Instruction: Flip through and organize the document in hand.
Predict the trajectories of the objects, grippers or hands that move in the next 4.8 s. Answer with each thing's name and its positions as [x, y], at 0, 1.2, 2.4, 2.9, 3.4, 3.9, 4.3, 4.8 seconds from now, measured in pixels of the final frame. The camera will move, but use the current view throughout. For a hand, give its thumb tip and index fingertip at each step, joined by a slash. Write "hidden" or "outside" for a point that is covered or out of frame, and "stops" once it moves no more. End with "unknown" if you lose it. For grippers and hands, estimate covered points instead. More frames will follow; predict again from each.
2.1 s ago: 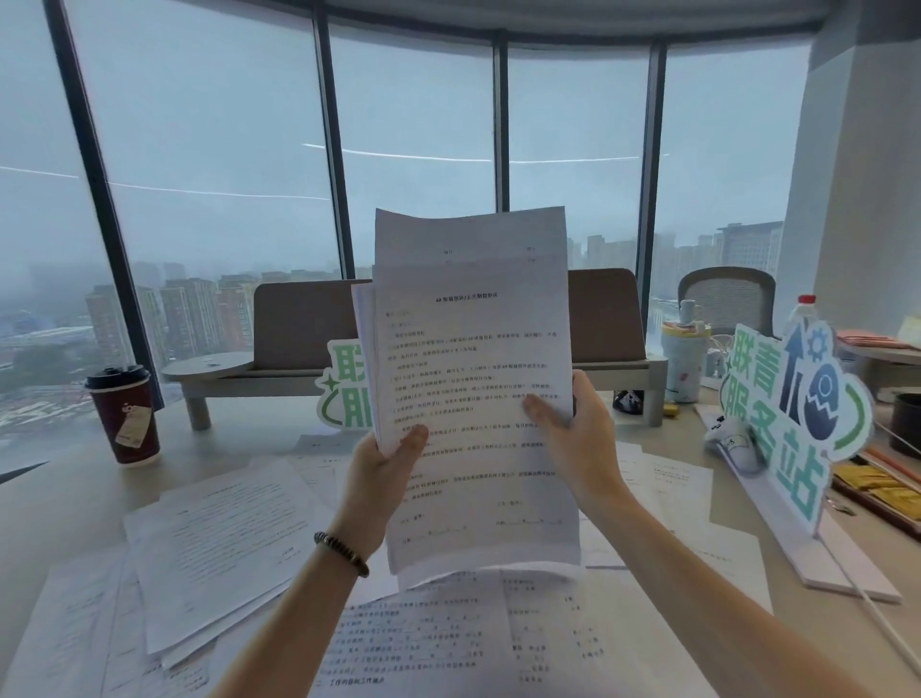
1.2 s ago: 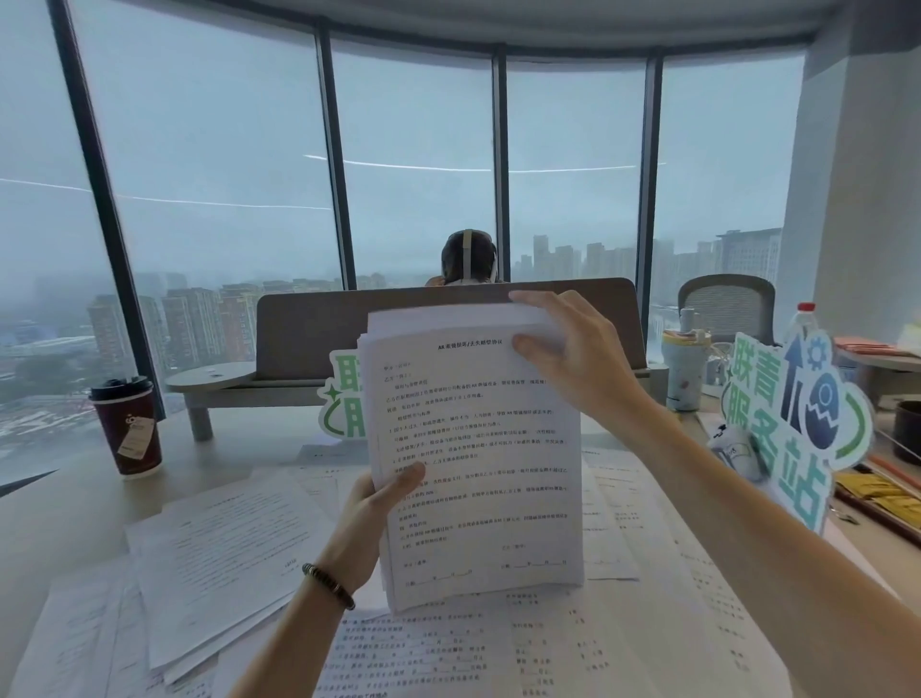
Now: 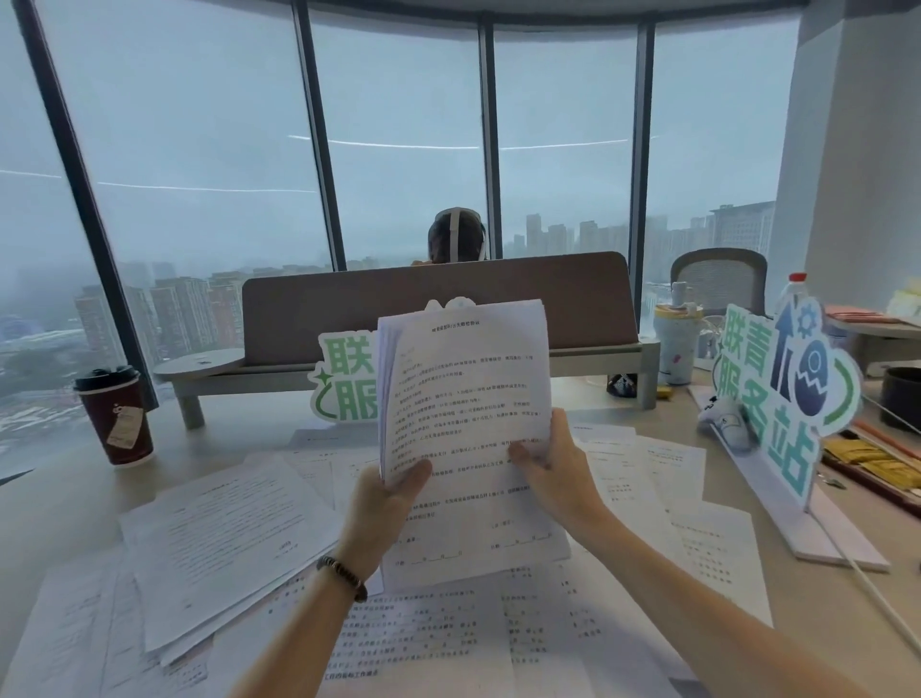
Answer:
stack of printed papers: [469, 443] [449, 507] [429, 498] [426, 498] [431, 503] [433, 497] [437, 494] [446, 503]
loose printed form sheets: [554, 619] [566, 568] [549, 565] [551, 565] [565, 563] [574, 543] [574, 534] [578, 532]
left hand: [428, 462]/[434, 464] [404, 506]/[408, 514] [382, 500]/[387, 505] [379, 500]/[384, 502] [383, 503]/[390, 507] [388, 497]/[396, 498] [393, 495]/[402, 497] [403, 504]/[412, 505]
right hand: [514, 443]/[526, 420] [545, 515]/[564, 456] [521, 517]/[561, 464] [557, 505]/[566, 496] [553, 503]/[565, 490] [584, 464]/[593, 492] [573, 468]/[586, 486] [566, 473]/[575, 483]

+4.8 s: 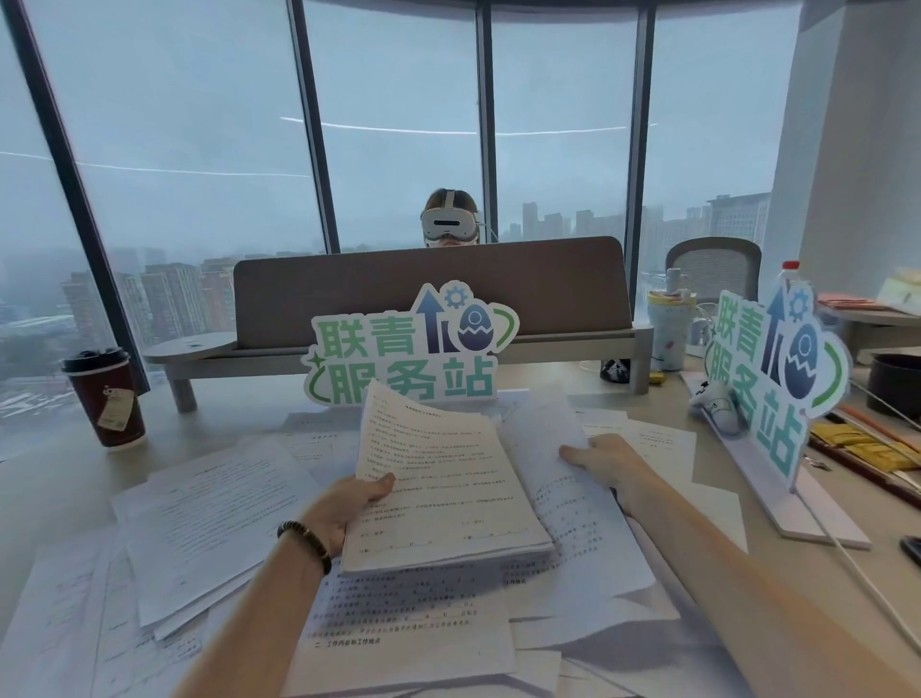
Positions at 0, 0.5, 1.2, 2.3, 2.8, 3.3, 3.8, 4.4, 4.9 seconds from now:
stack of printed papers: [439, 484] [439, 495] [397, 458] [453, 394] [458, 417] [455, 423] [457, 431] [447, 471] [446, 496]
loose printed form sheets: [568, 511] [576, 471] [494, 477] hidden hidden hidden hidden hidden hidden
left hand: [397, 484]/[406, 486] [395, 489]/[407, 491] [410, 444]/[421, 456] [409, 419]/[417, 406] [409, 437]/[421, 425] [409, 440]/[422, 428] [416, 448]/[425, 439] [406, 471]/[413, 477] [403, 490]/[406, 502]
right hand: [558, 455]/[567, 465] [529, 365]/[531, 377] [541, 440]/[541, 445] [516, 374]/[528, 332] [507, 294]/[530, 192] [502, 300]/[502, 239] [501, 427]/[515, 418] [534, 437]/[535, 460] [550, 477]/[577, 457]

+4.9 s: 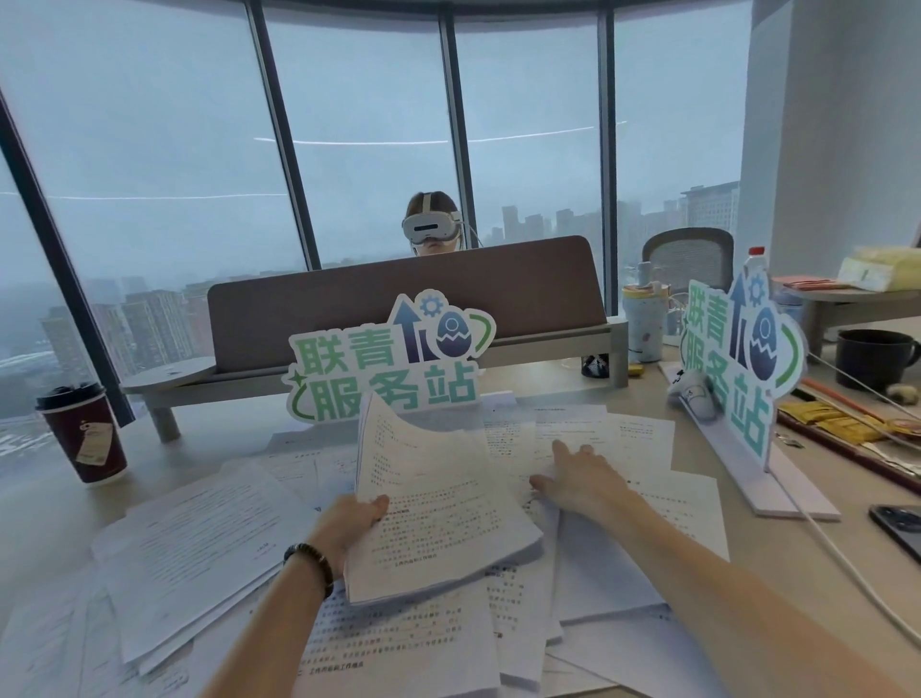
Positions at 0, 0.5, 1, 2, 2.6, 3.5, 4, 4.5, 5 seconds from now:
bunch of loose white sheets: [604, 533] [604, 531] [607, 522] [601, 504] [605, 514] [597, 488] [591, 471] [593, 482] [591, 479]
right hand: [533, 477]/[559, 455] [555, 479]/[595, 472] [562, 474]/[596, 462] [607, 457]/[609, 452] [580, 455]/[610, 443] [586, 452]/[602, 443] [587, 456]/[610, 446] stops

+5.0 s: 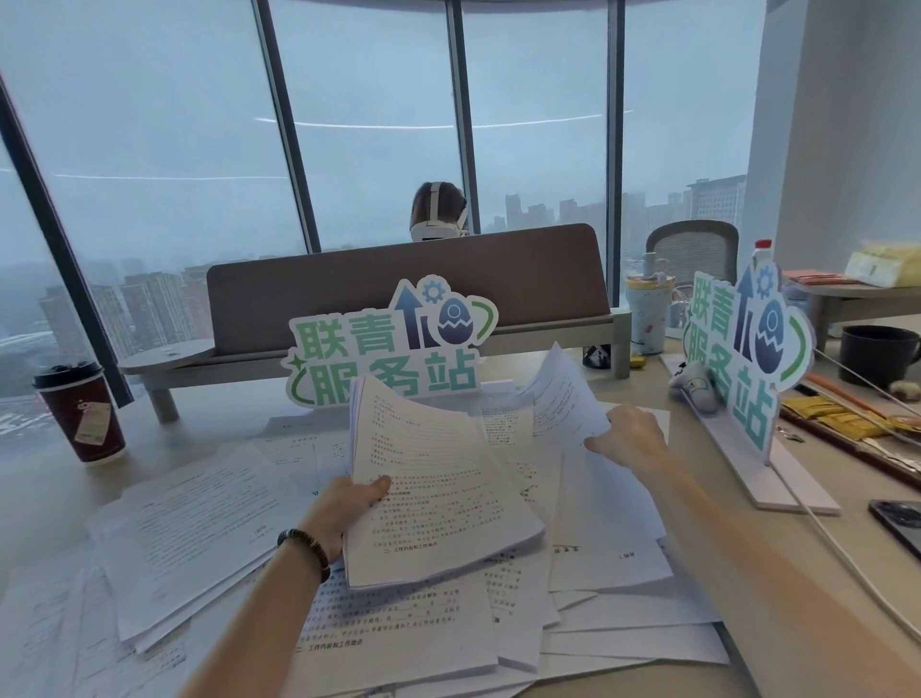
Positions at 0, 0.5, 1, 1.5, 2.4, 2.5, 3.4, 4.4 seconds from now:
stack of printed papers: [432, 489] [431, 488] [440, 491] [447, 495] [376, 482] [370, 481] [380, 474] [441, 472]
bunch of loose white sheets: [593, 468] [592, 469] [580, 461] [567, 436] [499, 422] [498, 441] [489, 468] [474, 459]
left hand: [391, 484]/[396, 488] [391, 482]/[398, 486] [396, 484]/[407, 485] [398, 491]/[409, 491] [381, 424]/[399, 450] [384, 423]/[397, 434] [366, 454]/[381, 454] [392, 440]/[402, 446]
right hand: [587, 443]/[607, 440] [585, 446]/[599, 444] [570, 420]/[601, 431] [583, 400]/[598, 401] [540, 371]/[545, 365] [537, 400]/[545, 393] [522, 431]/[547, 437] [514, 433]/[513, 434]

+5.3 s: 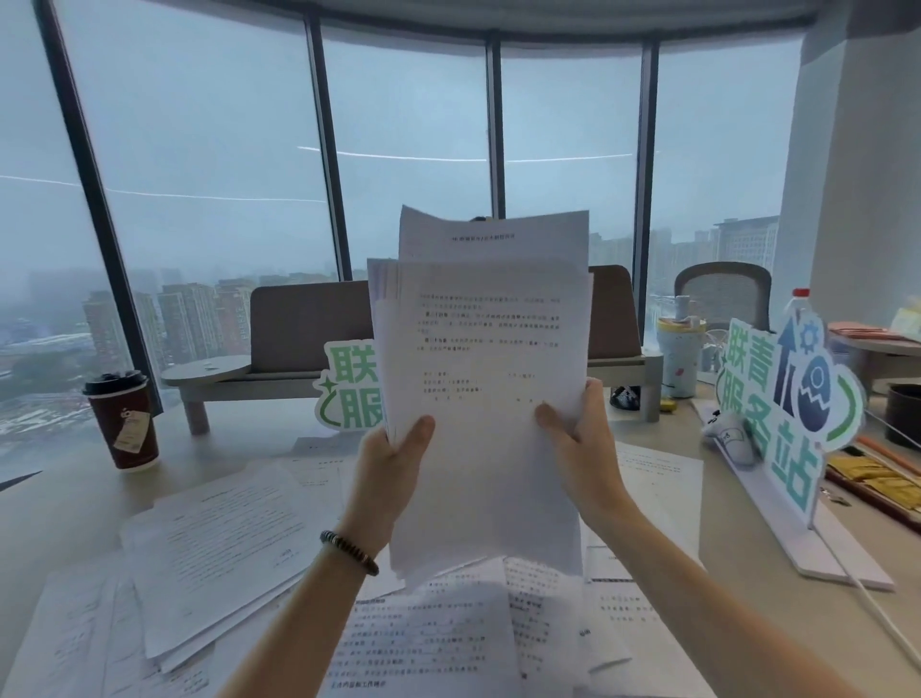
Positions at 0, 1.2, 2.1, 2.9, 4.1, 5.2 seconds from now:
stack of printed papers: [484, 410] [476, 449] [463, 452] [458, 523] [462, 536] [466, 527]
left hand: [429, 418]/[435, 415] [428, 461]/[438, 450] [429, 468]/[435, 456] [417, 511]/[419, 522] [420, 518]/[423, 530] [419, 511]/[429, 516]
right hand: [544, 406]/[559, 397] [522, 323]/[506, 287] [518, 430]/[527, 420] [560, 490]/[583, 492] [588, 505]/[615, 474] [614, 497]/[636, 500]

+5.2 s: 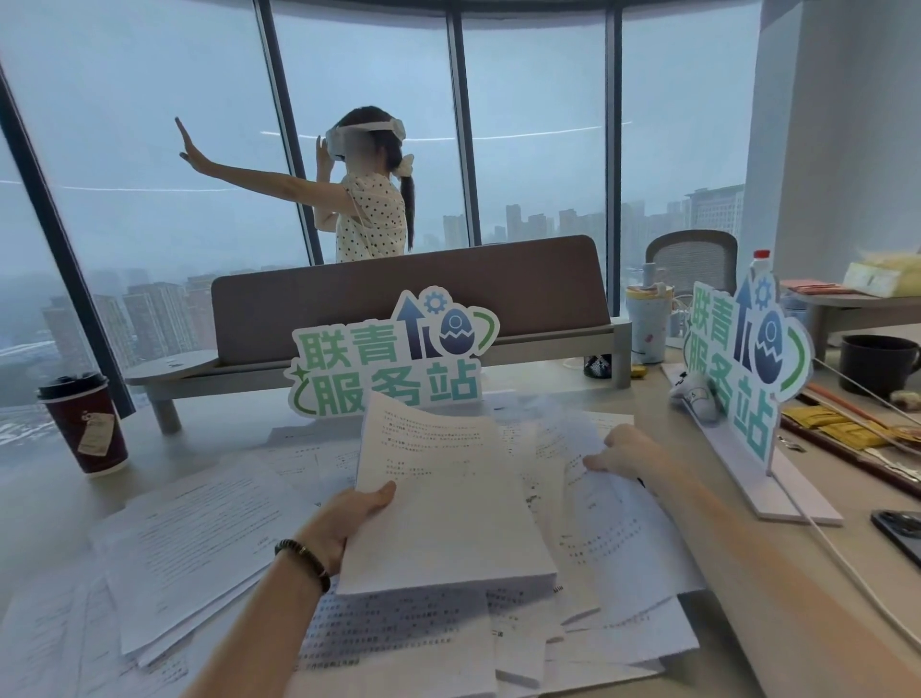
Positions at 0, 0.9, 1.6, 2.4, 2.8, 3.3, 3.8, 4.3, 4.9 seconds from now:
stack of printed papers: [443, 501] [440, 502] [416, 506] [440, 498] [451, 497] [454, 491] [452, 487] [455, 487] [458, 483]
bunch of loose printed pages: [612, 511] [567, 398] [487, 491] [473, 487] [476, 477] [469, 479] [472, 475] [472, 481] hidden
left hand: [396, 490]/[406, 494] [398, 496]/[404, 500] [409, 493]/[419, 485] [395, 481]/[408, 479] [399, 478]/[411, 478] [395, 467]/[415, 475] [388, 475]/[403, 475] [380, 468]/[394, 470] [404, 476]/[412, 472]
right hand: [585, 461]/[607, 462] [508, 292]/[511, 308] [530, 446]/[539, 457] [524, 476]/[527, 452] [531, 448]/[534, 456] [519, 455]/[525, 462] [530, 442]/[530, 455] [515, 463]/[516, 464] [516, 454]/[508, 456]

